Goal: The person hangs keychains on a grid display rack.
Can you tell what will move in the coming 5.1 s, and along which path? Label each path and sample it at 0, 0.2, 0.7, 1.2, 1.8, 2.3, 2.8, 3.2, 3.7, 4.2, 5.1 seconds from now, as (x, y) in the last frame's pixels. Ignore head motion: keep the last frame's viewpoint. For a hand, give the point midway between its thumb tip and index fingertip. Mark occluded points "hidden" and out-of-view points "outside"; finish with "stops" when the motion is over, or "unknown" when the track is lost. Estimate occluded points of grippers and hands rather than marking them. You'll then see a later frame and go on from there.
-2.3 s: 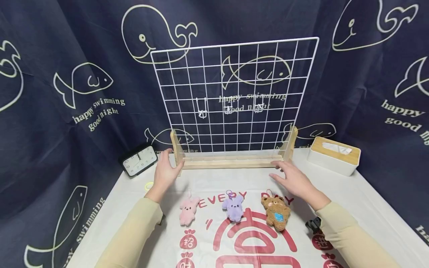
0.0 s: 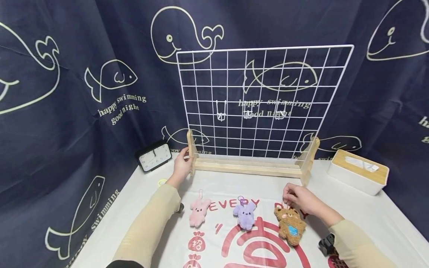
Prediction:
brown bear plush keychain: (290, 225) (290, 224) (291, 224) (293, 215) (281, 184) (282, 170) (282, 160) (285, 149) (283, 138) (281, 138) (275, 138)
right hand: (288, 198) (288, 199) (289, 195) (288, 186) (286, 167) (287, 150) (289, 135) (291, 121) (290, 110) stops

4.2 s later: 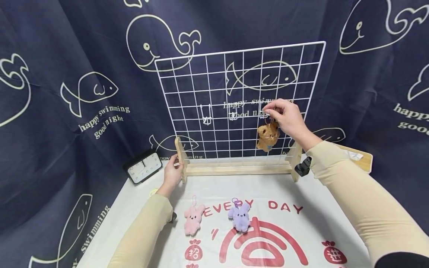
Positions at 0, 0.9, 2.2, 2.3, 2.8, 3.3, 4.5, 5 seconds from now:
right hand: (270, 110) (271, 108) (256, 166) (252, 171) (241, 189) (240, 198) stops

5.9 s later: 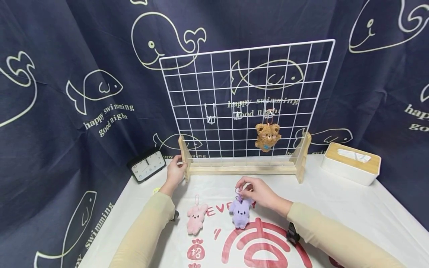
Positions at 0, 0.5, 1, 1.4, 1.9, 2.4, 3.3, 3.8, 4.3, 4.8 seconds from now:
purple plush keychain: (240, 212) (239, 204) (239, 195) (237, 188) (236, 180) (235, 173) (233, 159) (235, 150) (236, 142) (235, 138)
right hand: (242, 192) (243, 185) (243, 180) (243, 174) (242, 167) (242, 159) (241, 142) (243, 132) (245, 123) (244, 118)

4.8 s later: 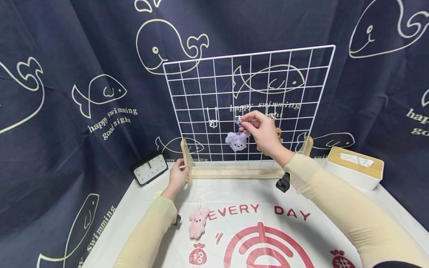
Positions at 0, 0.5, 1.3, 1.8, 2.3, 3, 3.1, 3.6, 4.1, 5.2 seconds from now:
right hand: (246, 121) (246, 121) (245, 117) (249, 116) (244, 126) (212, 173) (209, 178) (207, 190) (205, 197) (202, 201)

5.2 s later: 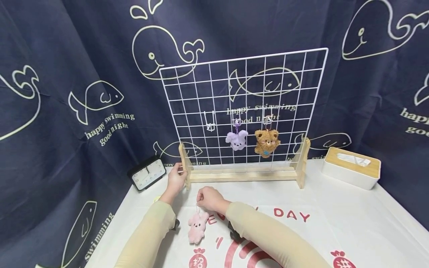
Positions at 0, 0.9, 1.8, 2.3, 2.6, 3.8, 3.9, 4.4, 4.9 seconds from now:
pink plush keychain: (197, 227) (197, 228) (197, 228) (199, 229) (199, 227) (203, 212) (204, 209) (207, 199) (209, 190)
right hand: (201, 205) (202, 202) (196, 203) (196, 202) (195, 200) (197, 190) (197, 188) (201, 178) (204, 169)

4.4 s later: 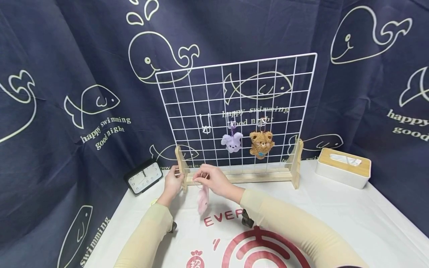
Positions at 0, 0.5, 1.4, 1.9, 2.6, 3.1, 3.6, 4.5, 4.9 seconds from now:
pink plush keychain: (203, 200) (205, 191) (206, 178) (205, 171) (205, 163) (204, 159) (206, 155) (208, 152) (206, 149)
right hand: (198, 180) (200, 170) (201, 156) (201, 148) (203, 139) (202, 134) (205, 129) (209, 128) (211, 126)

